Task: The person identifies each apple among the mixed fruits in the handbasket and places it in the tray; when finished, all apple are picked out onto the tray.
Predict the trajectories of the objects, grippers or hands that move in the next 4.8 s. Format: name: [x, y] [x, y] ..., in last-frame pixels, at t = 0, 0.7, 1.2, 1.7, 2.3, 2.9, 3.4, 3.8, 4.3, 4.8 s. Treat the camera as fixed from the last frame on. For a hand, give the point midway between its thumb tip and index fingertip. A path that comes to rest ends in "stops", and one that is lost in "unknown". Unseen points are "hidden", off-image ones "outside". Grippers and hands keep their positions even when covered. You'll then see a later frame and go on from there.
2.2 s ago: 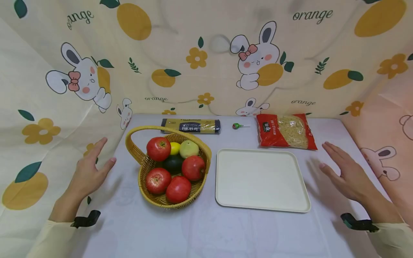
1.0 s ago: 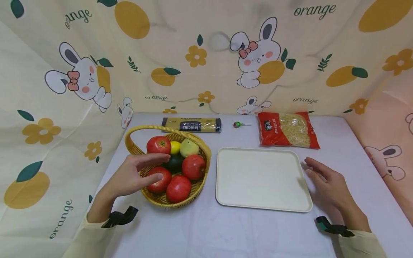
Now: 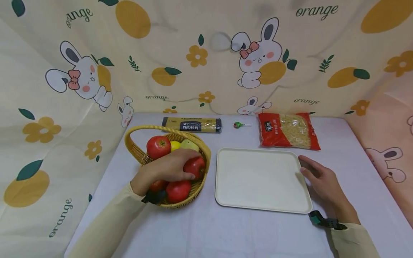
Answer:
red apple: [194, 168] [195, 168] [191, 165] [183, 168] [224, 182] [261, 177] [274, 169] [281, 164] [285, 162] [286, 162]
left hand: [202, 166] [203, 167] [197, 163] [186, 165] [225, 179] [265, 175] [278, 167] [285, 162] [290, 160] [286, 160]

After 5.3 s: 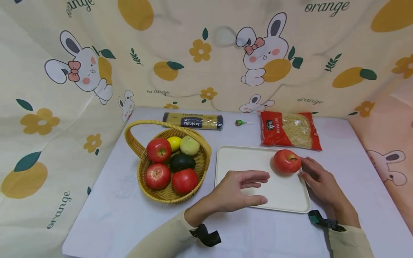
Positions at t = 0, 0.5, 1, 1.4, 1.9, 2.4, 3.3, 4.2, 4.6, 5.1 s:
red apple: [159, 150] [159, 150] [159, 150] [159, 150] [161, 154] [161, 156] [165, 154] [218, 184] [247, 189] [274, 191]
left hand: [271, 187] [200, 175] [155, 153] [161, 150] [167, 153] [167, 156] [169, 153] [221, 182] [252, 187] [280, 189]

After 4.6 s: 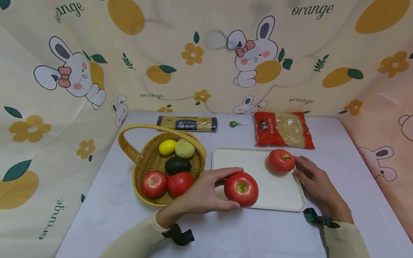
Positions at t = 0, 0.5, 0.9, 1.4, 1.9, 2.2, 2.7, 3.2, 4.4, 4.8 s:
red apple: [241, 189] [269, 190] [286, 193] [291, 193] stops
left hand: [246, 188] [274, 189] [291, 189] [296, 189] [284, 190] [272, 196] [233, 191] [180, 182] [164, 182] [165, 181]

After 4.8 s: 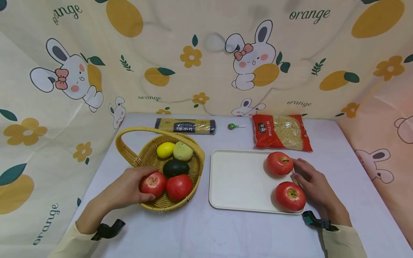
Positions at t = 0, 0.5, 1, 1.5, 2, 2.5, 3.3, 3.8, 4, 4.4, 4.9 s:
red apple with pale patch: [153, 184] [160, 176] [190, 186] [219, 189] [236, 179] [247, 169] [251, 163] [254, 162] [254, 162] [254, 163] [253, 165]
left hand: [162, 184] [166, 175] [194, 185] [225, 188] [242, 178] [253, 167] [258, 160] stops

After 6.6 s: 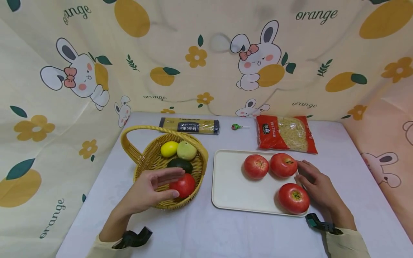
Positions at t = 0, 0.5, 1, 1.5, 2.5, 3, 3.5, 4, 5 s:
red apple: [183, 186] [183, 186] [183, 185] [183, 186] [178, 180] [191, 183] [216, 189] [235, 193] [255, 196]
left hand: [185, 182] [179, 178] [183, 180] [184, 181] [182, 177] [195, 183] [220, 188] [240, 193] [260, 194]

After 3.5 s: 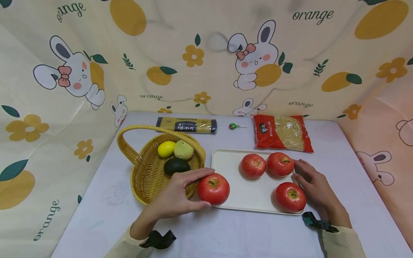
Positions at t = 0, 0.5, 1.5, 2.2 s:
red apple: [214, 189] [232, 193] [252, 195] [259, 193]
left hand: [217, 188] [237, 192] [258, 193] [263, 191]

